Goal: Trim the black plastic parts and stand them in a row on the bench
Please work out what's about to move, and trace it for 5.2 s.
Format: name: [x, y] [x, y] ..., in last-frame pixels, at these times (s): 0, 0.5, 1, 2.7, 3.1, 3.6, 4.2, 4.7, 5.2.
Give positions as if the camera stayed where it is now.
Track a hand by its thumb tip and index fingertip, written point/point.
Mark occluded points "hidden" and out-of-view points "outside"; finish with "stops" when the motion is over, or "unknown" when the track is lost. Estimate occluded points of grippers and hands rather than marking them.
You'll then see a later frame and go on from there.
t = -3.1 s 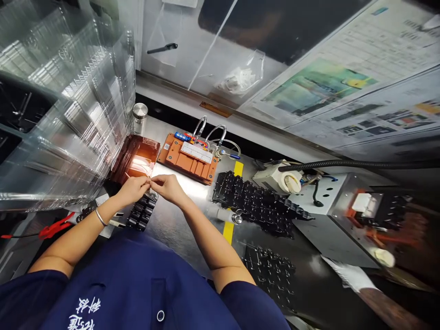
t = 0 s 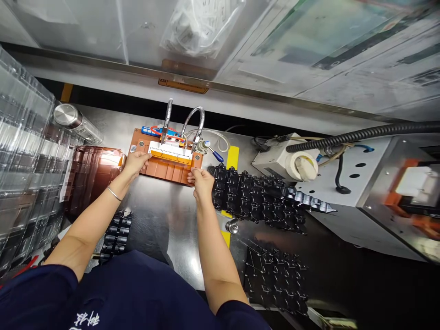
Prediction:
long black plastic part: [122, 234] [122, 234] [122, 234] [155, 190] [168, 167] [170, 156] [168, 154] [159, 217] [112, 267]
blue-handled valve lever: [217, 157] [217, 157] [217, 157] [217, 157] [217, 157] [219, 153] [219, 144] stops
left hand: [153, 154]/[148, 158] [149, 151]/[146, 153] [149, 151]/[146, 153] [128, 163]/[132, 163] [154, 174]/[159, 171] [153, 165]/[161, 160] [151, 160]/[144, 153] [122, 238]/[125, 238] [47, 322]/outside
right hand: [191, 168]/[193, 171] [189, 164]/[190, 168] [189, 164]/[191, 167] [150, 207]/[153, 192] [161, 179]/[155, 171] [212, 151]/[213, 155] [184, 172]/[191, 161] [191, 239]/[194, 237] [110, 329]/[106, 290]

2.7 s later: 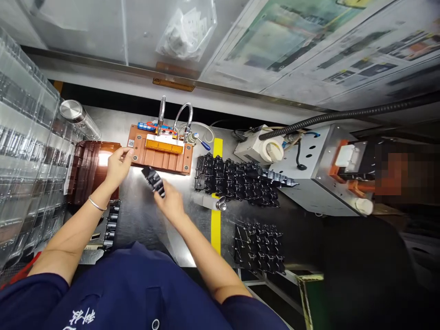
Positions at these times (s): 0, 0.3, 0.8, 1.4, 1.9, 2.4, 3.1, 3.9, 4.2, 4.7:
long black plastic part: [154, 181] [164, 160] [166, 150] [164, 148] [162, 202] [131, 234] outside stops
amber film strip: hidden hidden hidden hidden hidden hidden hidden [105, 213] [113, 239] [219, 197]
left hand: [133, 154]/[135, 154] [154, 165]/[158, 162] [152, 158]/[158, 153] [150, 153]/[143, 148] [132, 218]/[136, 217] [85, 273]/[95, 282] outside [108, 223]/[108, 226] [120, 237]/[122, 239] [136, 191]/[136, 186]
right hand: [153, 193]/[154, 180] [160, 169]/[154, 162] [201, 143]/[202, 146] [180, 162]/[185, 153] [191, 212]/[193, 211] [133, 286]/[124, 260] [93, 210]/[90, 194] [103, 221]/[103, 212] [117, 236]/[114, 239] [254, 210]/[252, 208]

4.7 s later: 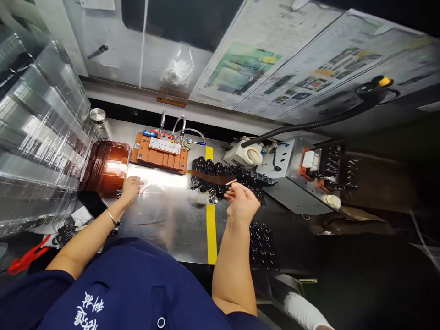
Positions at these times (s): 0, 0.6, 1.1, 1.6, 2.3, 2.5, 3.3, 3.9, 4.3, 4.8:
amber film strip: [210, 177] [194, 173] [188, 183] [179, 170] [169, 148] stops
long black plastic part: [117, 220] [117, 220] [117, 220] [117, 220] [117, 220] [117, 220] [117, 220] [117, 220] [139, 192] [165, 160]
left hand: [143, 178]/[143, 176] [118, 163]/[113, 158] [214, 151]/[213, 147] [185, 153]/[183, 160] [156, 147]/[152, 148] [155, 147]/[151, 147] [155, 147]/[151, 147] [156, 149]/[152, 147] [140, 150]/[140, 149] [160, 161]/[162, 160]
right hand: [235, 184]/[235, 185] [200, 179]/[199, 180] [193, 189]/[187, 189] [193, 167]/[192, 168] [182, 153]/[183, 157] [181, 153]/[182, 157] [181, 154]/[182, 157] [159, 167]/[160, 169] unknown

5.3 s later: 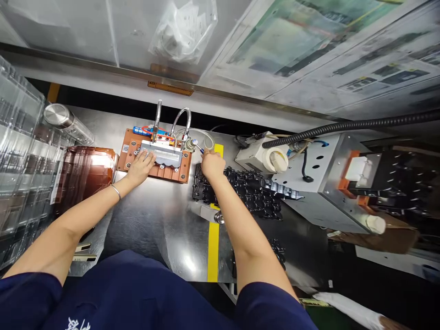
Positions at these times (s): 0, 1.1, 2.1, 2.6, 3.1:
long black plastic part: [161, 156] [154, 212] hidden hidden hidden
blue-handled valve lever: [205, 152] [207, 143] stops
left hand: [149, 164]/[157, 157] [128, 229]/[129, 225] unknown
right hand: [202, 152]/[202, 151] [176, 226]/[172, 215] [121, 287]/[123, 265] [126, 267]/[124, 256] [105, 276]/[106, 258]

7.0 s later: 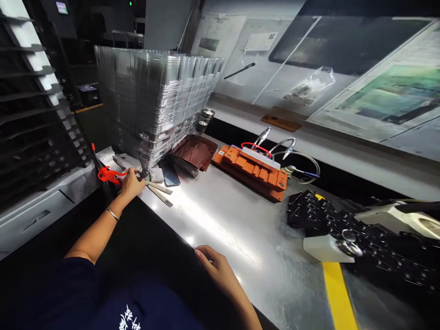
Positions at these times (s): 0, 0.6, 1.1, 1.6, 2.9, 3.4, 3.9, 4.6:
small black plastic pieces: [140, 174] [113, 157] [116, 157] [116, 157] [116, 157] [116, 157] [116, 157] hidden
white glove: [126, 163] [126, 163] [151, 157] [230, 259] outside [194, 260] [209, 265] [228, 270]
cream utility knife: [159, 188] [159, 188] [159, 188] [159, 188] [159, 188] [159, 188] [174, 203] outside
left hand: [139, 174]/[133, 168] [128, 152]/[122, 150] [150, 157]/[146, 154] [203, 239]/[199, 237] [306, 251]/[297, 236] [205, 244]/[203, 244] unknown
right hand: [195, 250]/[193, 256] [201, 247]/[198, 253] [202, 246]/[198, 251] [224, 270]/[227, 265] [255, 304]/[240, 303] [199, 223]/[198, 230] [185, 215]/[186, 216] outside

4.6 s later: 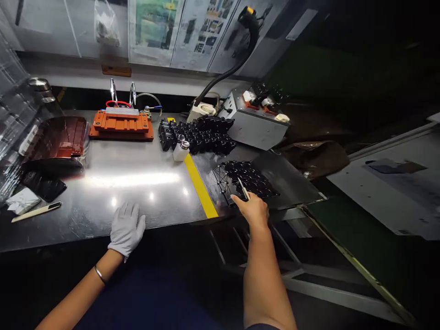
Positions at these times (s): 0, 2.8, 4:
white glove: [127, 229] [138, 221] [148, 231]
cream utility knife: [243, 190] [192, 194] [192, 194]
long black plastic part: [223, 184] [148, 194] [147, 193]
small white wiping cloth: [24, 201] [187, 142] [150, 185]
left hand: [142, 217]/[140, 206] [160, 217]/[153, 200] [163, 224]/[163, 211]
right hand: [234, 197]/[243, 197] [179, 147]/[181, 145] [148, 186]/[146, 182]

